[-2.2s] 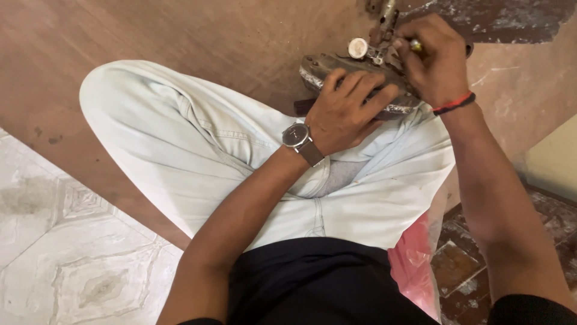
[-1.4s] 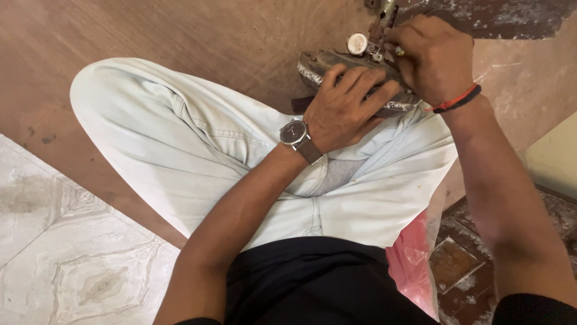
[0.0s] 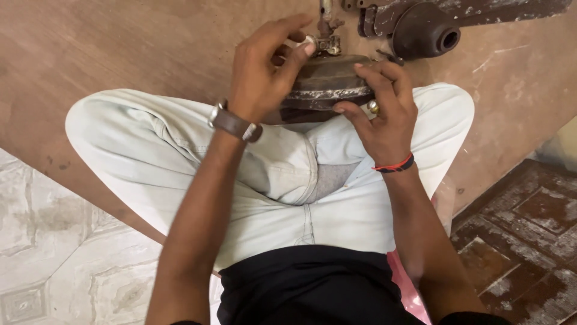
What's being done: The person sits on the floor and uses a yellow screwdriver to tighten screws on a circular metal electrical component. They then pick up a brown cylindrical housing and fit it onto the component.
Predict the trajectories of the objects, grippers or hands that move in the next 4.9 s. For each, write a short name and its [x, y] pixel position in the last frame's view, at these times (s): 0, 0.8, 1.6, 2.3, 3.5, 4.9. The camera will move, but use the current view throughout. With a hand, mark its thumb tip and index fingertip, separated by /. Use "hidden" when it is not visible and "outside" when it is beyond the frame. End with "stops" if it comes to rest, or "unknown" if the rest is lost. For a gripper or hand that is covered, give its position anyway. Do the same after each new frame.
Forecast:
round metal fan motor with shaft: [330, 78] [329, 83] [321, 87] [322, 86] [317, 86] [318, 77]
yellow screwdriver: [372, 106] [358, 125] [355, 118] [373, 106] [356, 112] [343, 101]
left hand: [309, 48]/[305, 15] [316, 47]/[315, 44] [311, 43]/[303, 43] [312, 45]/[307, 44] [310, 43]/[302, 45] [299, 46]/[298, 23]
right hand: [332, 108]/[360, 70] [322, 129]/[345, 95] [315, 121]/[341, 85] [328, 114]/[353, 80] [312, 118]/[339, 82] [305, 103]/[329, 61]

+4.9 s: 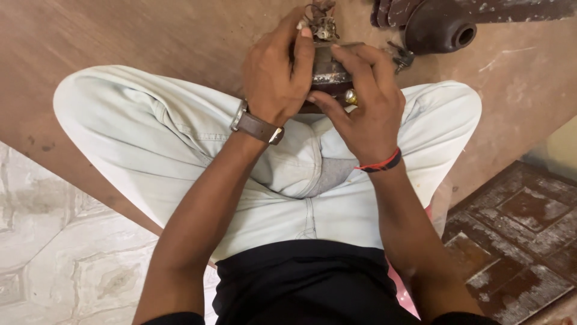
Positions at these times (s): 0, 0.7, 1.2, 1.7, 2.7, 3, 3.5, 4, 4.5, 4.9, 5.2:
round metal fan motor with shaft: [325, 68] [335, 71] [334, 72] [333, 74] [330, 75] [327, 75] [329, 76] stops
yellow screwdriver: [350, 95] [483, 16] [375, 24] [372, 26] [364, 37] stops
left hand: [305, 32]/[305, 7] [302, 40]/[310, 23] [303, 42]/[311, 23] [303, 48]/[311, 23] [304, 54]/[311, 23] [303, 55]/[310, 24] [303, 56]/[310, 24] [304, 56]/[311, 23] [304, 55]/[312, 24] [306, 58]/[314, 24] [307, 60]/[315, 27]
right hand: [309, 95]/[338, 50] [526, 25]/[506, 6] [400, 19]/[392, 11] [384, 22]/[395, 14] [379, 43]/[387, 36] [379, 47]/[381, 42] [382, 43]/[382, 35] [374, 45]/[393, 26] [373, 39]/[390, 29] [376, 43]/[397, 28] [377, 42]/[397, 28]

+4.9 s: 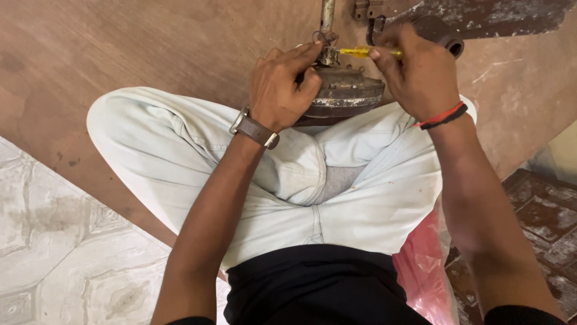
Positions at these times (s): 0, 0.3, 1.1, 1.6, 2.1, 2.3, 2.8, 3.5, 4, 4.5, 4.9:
round metal fan motor with shaft: [334, 90] [335, 91] [335, 93] [334, 96] [310, 90] [305, 87] [294, 78] [266, 36] outside outside outside
yellow screwdriver: [364, 52] [364, 53] [366, 55] [373, 59] outside outside [377, 42] [306, 34] outside outside outside
left hand: [312, 73]/[318, 43] [313, 74]/[318, 46] [314, 76]/[319, 44] [317, 79]/[313, 30] [294, 24]/outside [287, 26]/outside [265, 2]/outside [264, 132]/[251, 100] unknown
right hand: [374, 57]/[391, 44] [374, 57]/[392, 44] [378, 52]/[391, 58] [386, 54]/[394, 56] [410, 54]/[423, 17] [378, 47]/outside [376, 77]/[377, 59] [315, 68]/[316, 51] outside outside outside

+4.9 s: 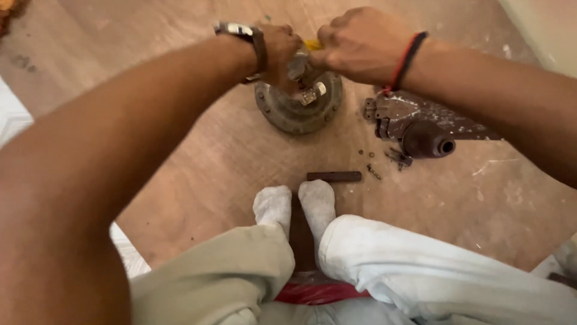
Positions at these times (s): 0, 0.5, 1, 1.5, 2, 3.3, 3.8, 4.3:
round metal fan motor with shaft: [298, 93] [307, 99] [305, 99] [291, 88] [298, 95] hidden [311, 91] [304, 98]
yellow screwdriver: [312, 44] [336, 98] [354, 140] hidden hidden [349, 156] [370, 143] [350, 144]
brown cylindrical tube: [334, 177] [334, 177] [334, 177] [334, 177] [334, 177] [334, 177] [347, 153] [336, 162]
left hand: [295, 97]/[287, 61] [323, 70]/[311, 72] [320, 80]/[310, 76] [314, 72]/[300, 72] [325, 68]/[314, 71] unknown
right hand: [325, 63]/[322, 53] [403, 37]/[396, 45] [365, 148]/[358, 137] [385, 113]/[368, 99] [359, 115]/[355, 107] [351, 184]/[348, 165] [359, 160]/[361, 149] [335, 164]/[339, 153]

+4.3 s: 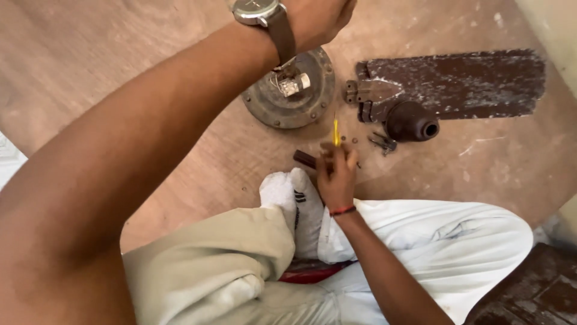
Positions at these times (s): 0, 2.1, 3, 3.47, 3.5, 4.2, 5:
round metal fan motor with shaft: [288, 86] [296, 107] [289, 99] [287, 101] [288, 100] [295, 114] [306, 119]
brown cylindrical tube: [314, 162] [324, 177] [300, 171] [315, 177] [315, 176] [323, 187] [321, 186]
brown cone-shaped canopy: [410, 122] [410, 122] [410, 122] [410, 122] [410, 122] [413, 155] [422, 148]
left hand: [350, 0]/[340, 2] [321, 56]/[308, 54] [314, 27]/[305, 36] [312, 36]/[302, 43] [312, 37]/[302, 43] [328, 46]/[318, 32] [319, 100]/[317, 74]
right hand: [320, 155]/[325, 144] [339, 171]/[342, 166] [299, 152]/[306, 128] [310, 183]/[314, 170] [311, 184]/[315, 170] [397, 154]/[430, 146] [318, 193]/[322, 180]

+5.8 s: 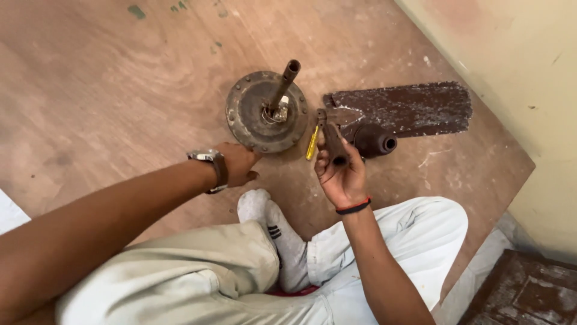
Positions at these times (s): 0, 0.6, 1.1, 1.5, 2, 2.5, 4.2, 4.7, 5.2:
brown cylindrical tube: [334, 145] [331, 136] [341, 101] [318, 29] [318, 25] [280, 67] [271, 89] [268, 87] [277, 77]
brown cone-shaped canopy: [373, 141] [373, 141] [373, 141] [373, 141] [373, 141] [373, 141] [412, 130] [402, 159] [345, 156]
left hand: [254, 178]/[255, 157] [249, 171]/[247, 154] [244, 180]/[244, 163] [247, 179]/[246, 163] [249, 179]/[246, 164] [248, 178]/[246, 163] [267, 58]/[264, 67] [266, 62]/[261, 64] [270, 107]/[253, 73]
right hand: [347, 144]/[330, 127] [352, 128]/[333, 114] [351, 111]/[356, 82] [325, 39]/[325, 0] [325, 34]/outside [320, 50]/outside [434, 148]/[419, 141] [410, 159]/[390, 146] [377, 143]/[348, 134]

